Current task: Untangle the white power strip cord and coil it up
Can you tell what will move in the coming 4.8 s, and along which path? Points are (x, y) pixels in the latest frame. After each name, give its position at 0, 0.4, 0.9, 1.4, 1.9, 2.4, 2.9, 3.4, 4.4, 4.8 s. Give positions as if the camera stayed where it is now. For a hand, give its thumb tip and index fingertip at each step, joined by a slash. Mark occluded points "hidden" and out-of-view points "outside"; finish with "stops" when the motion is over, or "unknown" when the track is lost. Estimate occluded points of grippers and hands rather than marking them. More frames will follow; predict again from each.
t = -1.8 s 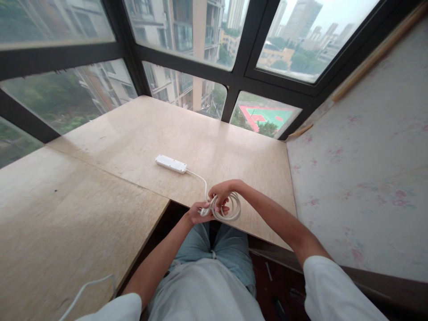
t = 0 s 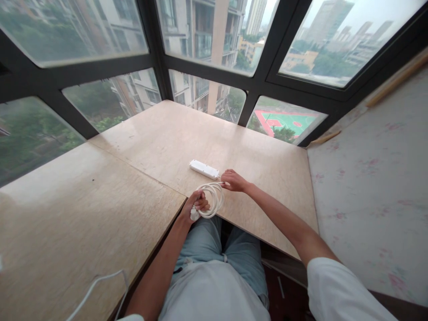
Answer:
white power strip with cord: (204, 169) (225, 171) (241, 179) (253, 179) (272, 207) (257, 214) (260, 208) stops
left hand: (202, 190)/(202, 197) (204, 182)/(204, 192) (231, 166)/(229, 179) (256, 141)/(257, 156) (260, 140)/(262, 154) (242, 164)/(248, 171) (245, 169)/(251, 174) (241, 170)/(245, 174) unknown
right hand: (221, 186)/(223, 185) (235, 186)/(239, 189) (249, 180)/(249, 181) (261, 174)/(260, 174) (270, 176)/(266, 185) (264, 185)/(257, 192) (267, 183)/(262, 188) (265, 187)/(263, 185) (260, 178)/(260, 177) (260, 179)/(259, 181)

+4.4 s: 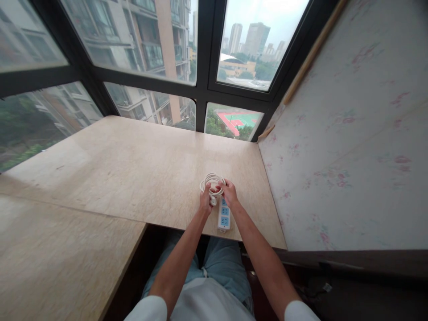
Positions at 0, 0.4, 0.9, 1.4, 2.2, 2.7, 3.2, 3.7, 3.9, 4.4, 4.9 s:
right hand: (218, 182)/(220, 180) (220, 182)/(220, 184) (219, 181)/(219, 185) (210, 191)/(217, 181) (212, 191)/(225, 176) (219, 187)/(227, 175) (220, 182)/(228, 173) (216, 184)/(223, 176) stops

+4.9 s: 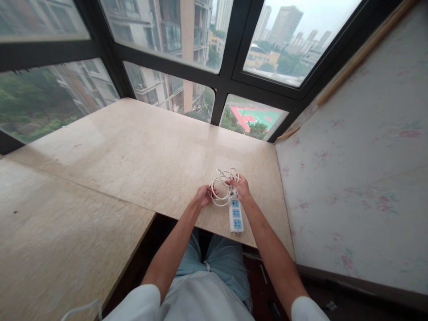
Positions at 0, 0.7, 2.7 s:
left hand: (212, 191)/(213, 187) (208, 180)/(210, 187) unknown
right hand: (228, 180)/(235, 175) (222, 183)/(227, 175) (224, 198)/(227, 177)

